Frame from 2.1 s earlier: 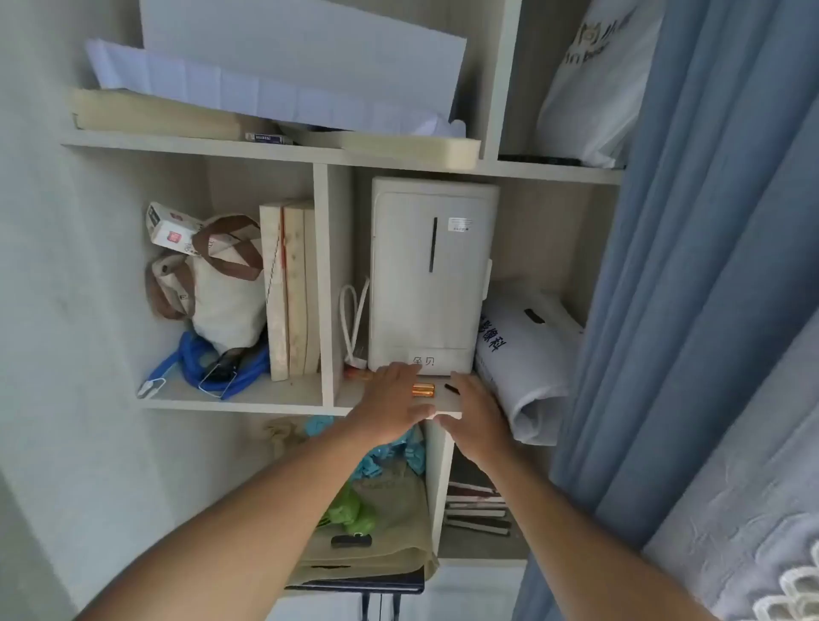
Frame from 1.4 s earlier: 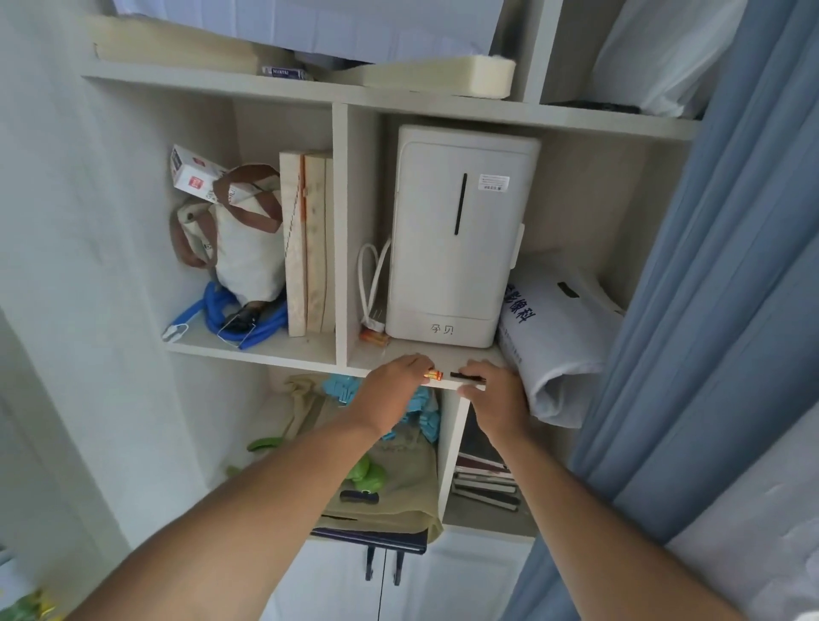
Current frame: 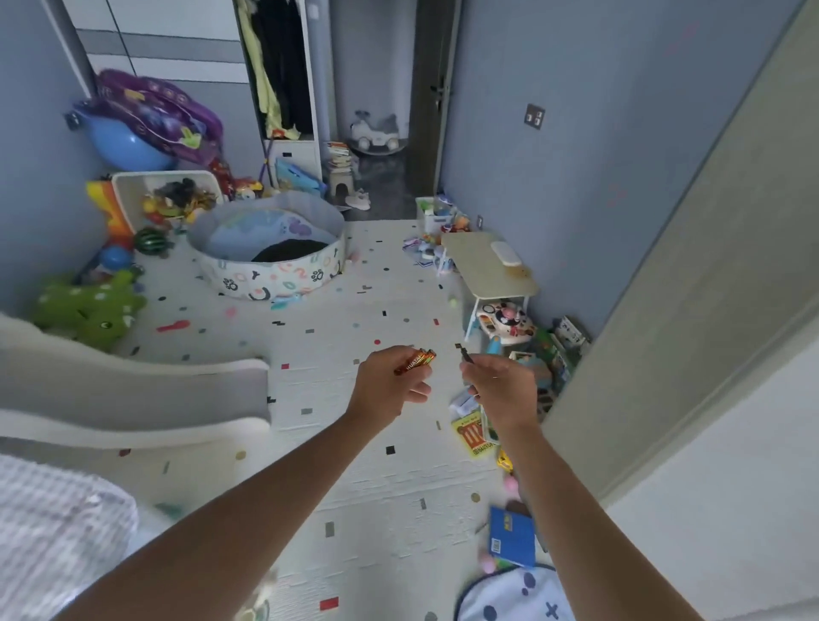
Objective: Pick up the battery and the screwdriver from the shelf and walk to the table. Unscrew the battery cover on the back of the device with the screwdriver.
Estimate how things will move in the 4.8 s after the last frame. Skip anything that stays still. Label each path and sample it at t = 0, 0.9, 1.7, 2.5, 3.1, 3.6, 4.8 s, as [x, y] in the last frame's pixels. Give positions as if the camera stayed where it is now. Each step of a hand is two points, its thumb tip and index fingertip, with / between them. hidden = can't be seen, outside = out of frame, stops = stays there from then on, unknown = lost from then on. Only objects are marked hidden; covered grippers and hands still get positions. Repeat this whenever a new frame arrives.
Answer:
orange AA battery: [416, 359] [420, 195] [446, 160] [485, 187] [475, 254] stops
orange AA battery: [421, 362] [423, 193] [447, 157] [485, 183] [475, 250] stops
small black-handled screwdriver: [467, 357] [446, 184] [460, 154] [496, 186] [490, 240] [490, 246] [514, 248]
left hand: [426, 370]/[427, 367] [423, 197]/[424, 197] [447, 159]/[448, 161] [485, 185]/[486, 186] [474, 251]/[476, 253] [473, 258]/[479, 256] [477, 255]/[483, 255]
right hand: [465, 367]/[464, 362] [444, 191]/[441, 190] [458, 158]/[458, 157] [494, 187]/[494, 187] [488, 241]/[490, 238] [488, 248]/[490, 245] [515, 246]/[516, 246]

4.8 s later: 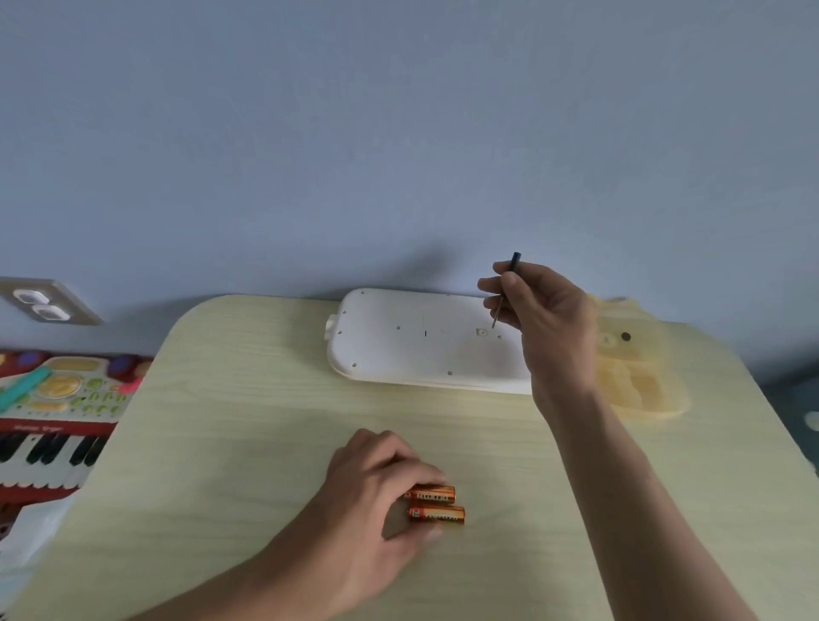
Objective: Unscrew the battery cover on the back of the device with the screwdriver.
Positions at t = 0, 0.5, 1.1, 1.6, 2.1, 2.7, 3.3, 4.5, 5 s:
small black-handled screwdriver: [505, 289] [495, 296] [491, 303] [492, 305] [490, 303] [496, 304] [515, 300] [520, 318] [527, 379]
white battery cover: [452, 333] [452, 333] [452, 333] [452, 333] [452, 333] [452, 333] [452, 333] [464, 326] [411, 374]
left hand: [451, 532]/[453, 476] [465, 527]/[458, 442] [494, 279]/[506, 263] [502, 277]/[515, 270] [511, 292]/[506, 285] [517, 281]/[526, 282] [491, 315]/[488, 293] [465, 346]/[486, 326] [430, 409]/[440, 354]
right hand: [513, 278]/[499, 271] [500, 285]/[487, 277] [497, 290]/[480, 287] [499, 300]/[487, 299] [483, 307]/[482, 313] [496, 304]/[490, 308] [516, 296]/[503, 296] [523, 314]/[505, 315] [520, 378]/[515, 362]

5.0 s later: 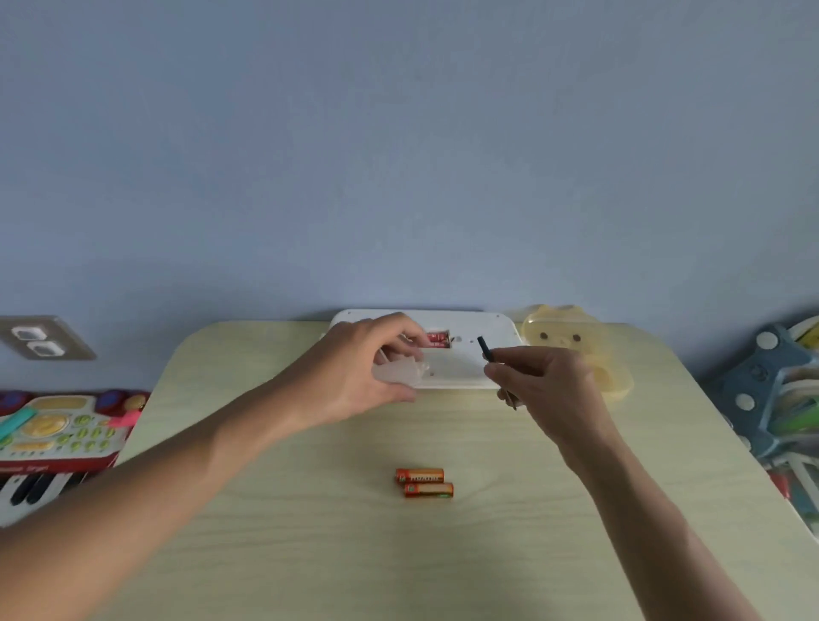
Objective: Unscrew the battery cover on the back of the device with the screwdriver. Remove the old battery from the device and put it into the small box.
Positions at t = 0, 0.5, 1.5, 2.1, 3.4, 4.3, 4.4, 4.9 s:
small black-handled screwdriver: [496, 371] [488, 459] stops
white battery cover: [399, 371] [346, 446] stops
red AA battery: [435, 335] [435, 335] [432, 336] [434, 329] [463, 327] [575, 371] [573, 379] [565, 381]
red AA battery: [435, 343] [435, 343] [435, 343] [435, 343] [434, 344] [560, 376] [563, 381] [555, 385]
left hand: [418, 399]/[423, 351] [369, 477]/[378, 419] [407, 336]/[439, 330] [445, 334]/[443, 325] [430, 348]/[423, 338] [564, 374]/[561, 359] [564, 377]/[562, 367] [563, 374]/[565, 375]
right hand: [490, 368]/[485, 355] [480, 457]/[486, 446] [456, 356]/[462, 324] [456, 356]/[461, 323] [468, 336]/[459, 337] [580, 370]/[582, 383] [574, 371]/[579, 389] [569, 384]/[580, 409]

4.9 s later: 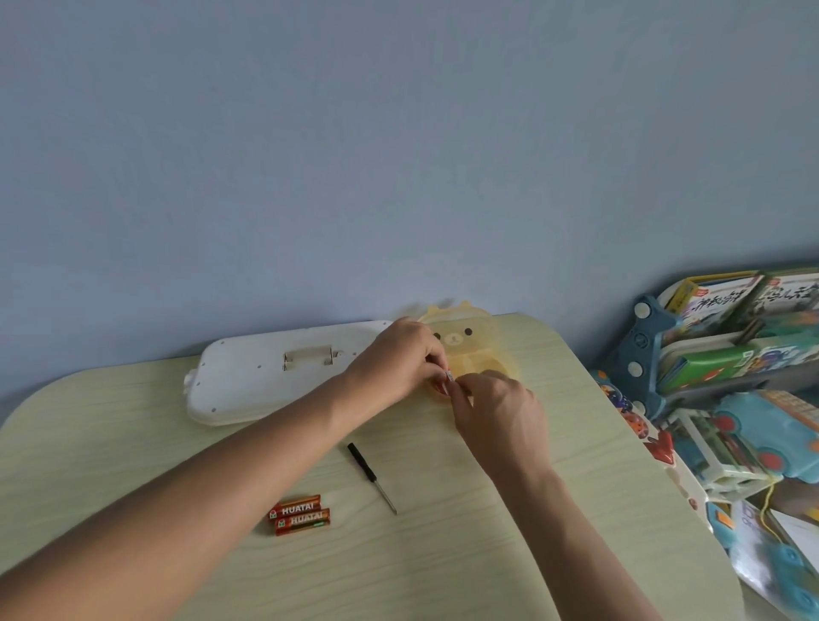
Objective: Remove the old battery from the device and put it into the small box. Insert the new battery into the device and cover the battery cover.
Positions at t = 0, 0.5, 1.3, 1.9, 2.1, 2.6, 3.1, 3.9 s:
orange AA battery: [294, 507] [294, 507] [294, 507] [294, 507] [294, 507] [294, 508] [286, 484] [303, 355]
orange AA battery: [302, 521] [302, 521] [302, 521] [302, 521] [302, 521] [298, 521] [311, 514] [336, 365]
yellow bear-face plastic box: [466, 348] [470, 357] [484, 370] [482, 364] [473, 367] stops
left hand: [447, 373]/[449, 374] [452, 416]/[428, 297] [440, 394]/[467, 355] [465, 379]/[465, 355] [422, 369]/[428, 347] [281, 533]/[302, 485] [278, 492]/[286, 475] [310, 344]/[322, 325]
right hand: [453, 382]/[466, 405] [467, 402]/[517, 318] [482, 411]/[520, 354] [492, 375]/[513, 341] [483, 376]/[508, 330] [301, 536]/[301, 501] [282, 532]/[303, 507] [339, 376]/[338, 375]

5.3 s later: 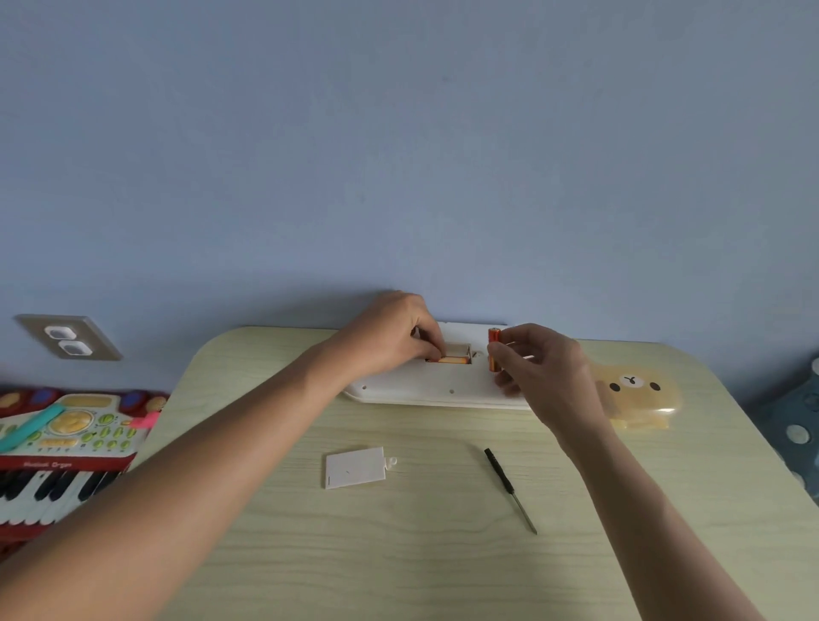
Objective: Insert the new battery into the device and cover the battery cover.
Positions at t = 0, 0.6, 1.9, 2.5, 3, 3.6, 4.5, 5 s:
orange AA battery: [494, 350] [444, 336] [445, 352] [445, 350] [445, 350] hidden hidden hidden
white battery cover: [356, 467] [356, 467] [356, 467] [354, 466] [406, 382] [446, 342] [442, 352] [457, 351]
left hand: [439, 353]/[444, 351] [434, 336]/[444, 318] [422, 344]/[427, 338] [368, 502]/[372, 446] [412, 403]/[401, 365] [442, 375]/[435, 320] [443, 376]/[434, 332] [441, 367]/[455, 350]
right hand: [496, 344]/[495, 343] [435, 340]/[443, 338] [472, 355]/[466, 372] [470, 360]/[464, 352] [453, 367]/[449, 345] [476, 354]/[468, 342] [467, 363]/[458, 351] [487, 365]/[475, 358]

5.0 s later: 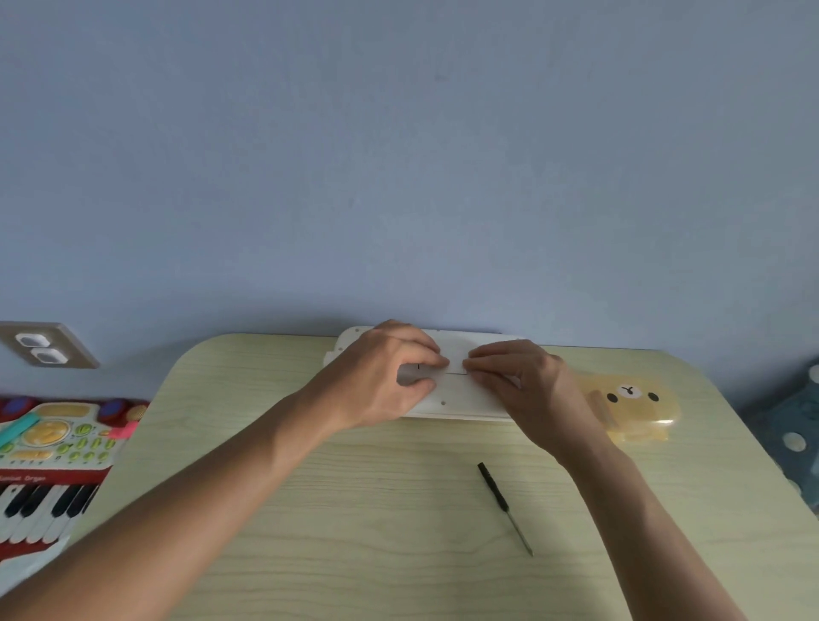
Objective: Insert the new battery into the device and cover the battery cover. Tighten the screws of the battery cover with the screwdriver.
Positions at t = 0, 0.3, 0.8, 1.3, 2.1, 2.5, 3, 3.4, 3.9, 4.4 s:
small black-handled screwdriver: [505, 508] [505, 508] [504, 507] [497, 449] [489, 335] [484, 336] [481, 338] stops
left hand: [433, 377]/[448, 358] [431, 377]/[442, 361] [461, 382]/[456, 342] [466, 386]/[453, 339] [467, 385]/[452, 338] [466, 384]/[453, 340] [502, 320]/[502, 316] [501, 322]/[495, 317] [495, 314]/[505, 307] [495, 319]/[508, 305]
right hand: [481, 374]/[469, 367] [474, 375]/[461, 368] [478, 485]/[516, 478] [495, 437]/[507, 455] [497, 330]/[491, 336] [492, 334]/[486, 337] [485, 333]/[481, 338] [475, 336]/[476, 340] stops

